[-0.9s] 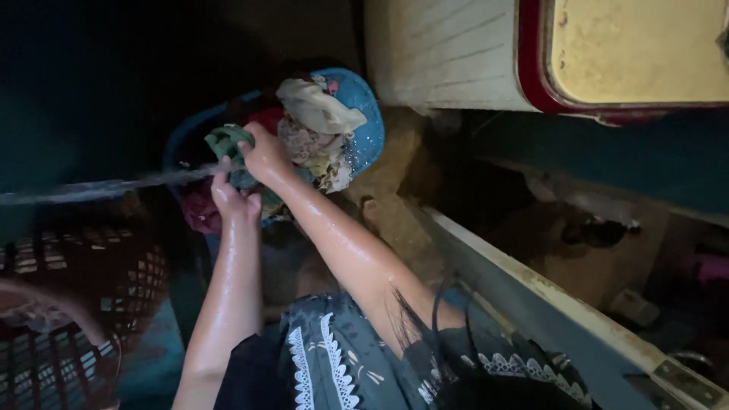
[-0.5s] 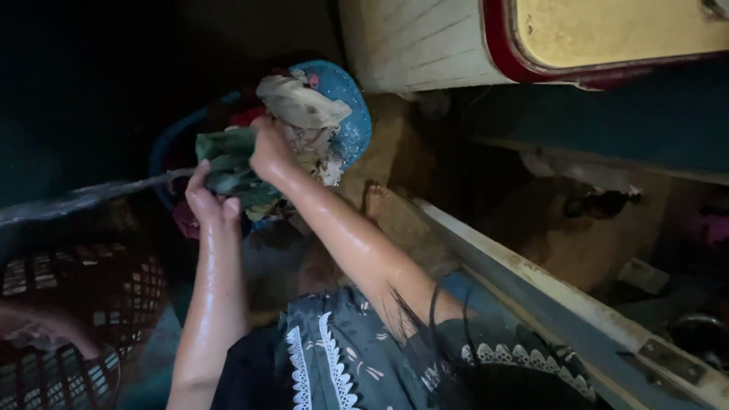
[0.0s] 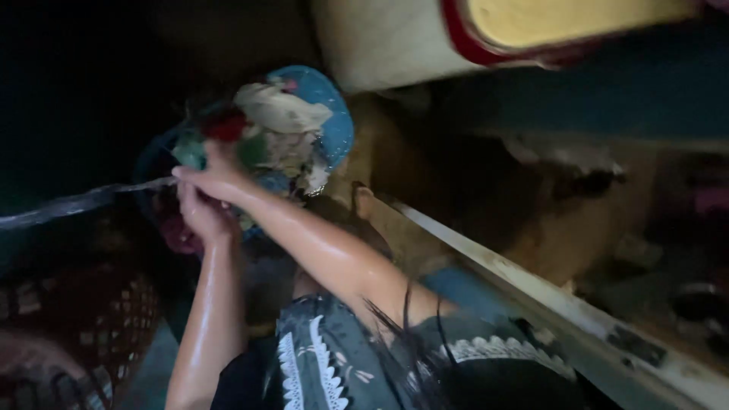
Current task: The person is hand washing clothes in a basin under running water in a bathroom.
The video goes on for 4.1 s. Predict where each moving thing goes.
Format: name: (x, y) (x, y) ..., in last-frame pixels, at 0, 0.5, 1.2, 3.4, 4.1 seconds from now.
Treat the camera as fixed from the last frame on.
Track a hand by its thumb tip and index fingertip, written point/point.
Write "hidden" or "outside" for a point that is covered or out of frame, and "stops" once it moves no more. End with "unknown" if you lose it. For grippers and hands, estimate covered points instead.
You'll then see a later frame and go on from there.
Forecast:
wet green and white garment: (211, 154) (234, 175) (193, 158) (219, 187) (180, 170)
left hand: (187, 183)/(199, 175) (184, 183)/(214, 182) (188, 158)/(191, 149) (240, 202)/(220, 191) (169, 196)/(182, 176)
right hand: (178, 170)/(198, 145) (170, 175)/(197, 176) (195, 174)/(204, 135) (205, 215)/(207, 184) (173, 195)/(194, 168)

